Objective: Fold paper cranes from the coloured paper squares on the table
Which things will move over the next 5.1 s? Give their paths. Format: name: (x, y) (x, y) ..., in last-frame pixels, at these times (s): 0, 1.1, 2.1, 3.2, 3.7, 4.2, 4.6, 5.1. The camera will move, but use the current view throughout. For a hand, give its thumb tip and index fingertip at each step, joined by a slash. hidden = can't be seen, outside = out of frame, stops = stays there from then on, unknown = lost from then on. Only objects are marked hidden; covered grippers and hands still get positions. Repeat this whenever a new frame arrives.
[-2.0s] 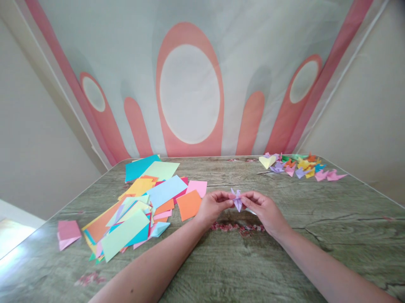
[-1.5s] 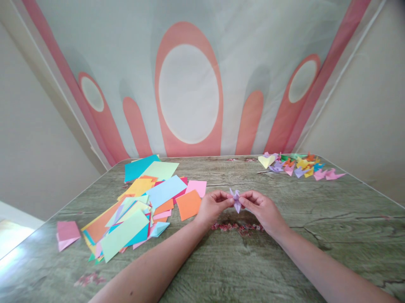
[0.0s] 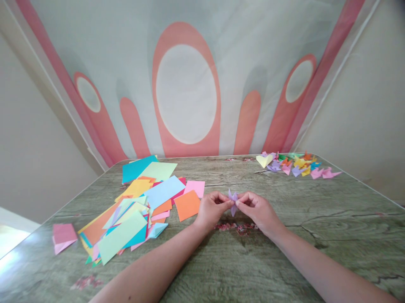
left hand: (235, 202)/(229, 204) (237, 203)/(233, 208) (235, 202)/(232, 207) (228, 196)/(230, 198) (231, 199)/(231, 203) (234, 200)/(231, 204) (233, 200)/(232, 204) (237, 202)/(232, 208)
right hand: (236, 202)/(239, 206) (236, 202)/(235, 202) (235, 202)/(238, 207) (238, 205)/(229, 197) (238, 205)/(231, 202) (238, 202)/(236, 203) stops

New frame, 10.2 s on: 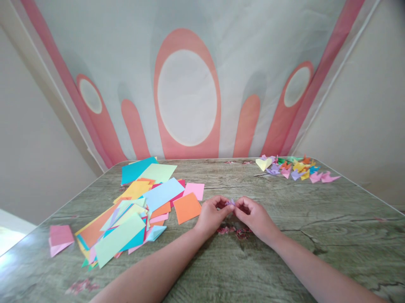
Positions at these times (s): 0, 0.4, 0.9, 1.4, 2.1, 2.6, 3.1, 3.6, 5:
right hand: (234, 208)/(236, 212) (237, 204)/(236, 203) (237, 203)/(236, 198) (238, 202)/(236, 200) (235, 206)/(236, 206) (237, 205)/(236, 204) (238, 204)/(237, 207) (237, 205)/(237, 208) (234, 207)/(234, 211)

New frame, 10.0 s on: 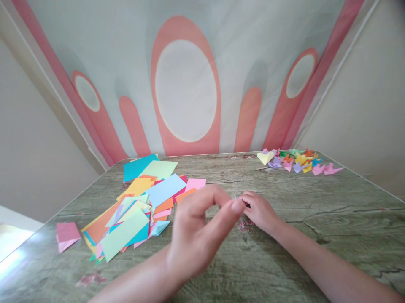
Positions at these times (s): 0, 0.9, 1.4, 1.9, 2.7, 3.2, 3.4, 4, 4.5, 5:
left hand: (229, 197)/(231, 186) (233, 206)/(232, 207) stops
right hand: (238, 205)/(238, 208) (239, 206)/(242, 208) (241, 206)/(240, 208) (240, 207)/(236, 205) (238, 209)/(235, 199) (250, 214)/(240, 213) (250, 217)/(239, 213) (249, 220)/(235, 218) (250, 219)/(241, 220) (239, 205)/(240, 207)

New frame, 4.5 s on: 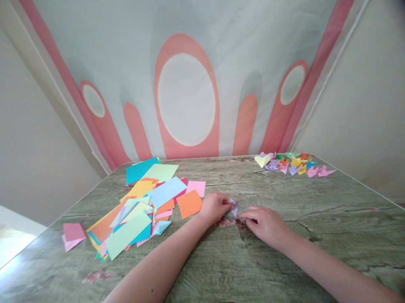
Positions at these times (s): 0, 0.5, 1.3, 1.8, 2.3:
lilac paper crane: (234, 208) (236, 205) (321, 172) hidden hidden
right hand: (247, 218)/(239, 220) (237, 205)/(238, 207) (310, 178)/(311, 174) unknown

